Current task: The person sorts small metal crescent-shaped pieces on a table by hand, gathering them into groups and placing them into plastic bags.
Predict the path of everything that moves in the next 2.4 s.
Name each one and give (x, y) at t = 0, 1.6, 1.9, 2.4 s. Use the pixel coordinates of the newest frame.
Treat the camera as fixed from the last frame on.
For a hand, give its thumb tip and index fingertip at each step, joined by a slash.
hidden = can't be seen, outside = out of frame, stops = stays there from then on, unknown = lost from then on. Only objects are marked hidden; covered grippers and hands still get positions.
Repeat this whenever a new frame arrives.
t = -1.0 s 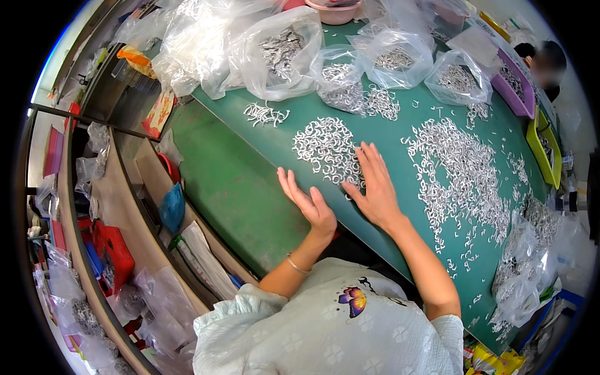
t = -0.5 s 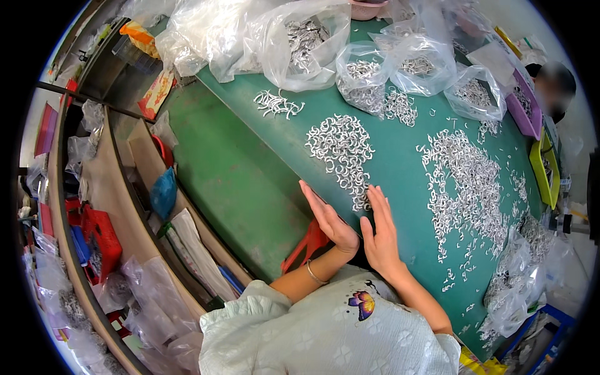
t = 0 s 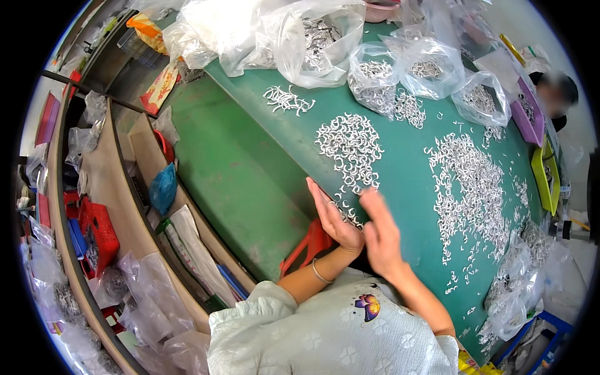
handful of small metal crescent pieces: (349, 213) (339, 210) (333, 206) (340, 213)
left hand: (326, 202)/(311, 179) (321, 200)/(312, 176) (315, 197)/(314, 177) (321, 195)/(334, 185)
right hand: (361, 223)/(362, 197) (347, 227)/(351, 192) (338, 234)/(341, 197) (375, 220)/(366, 201)

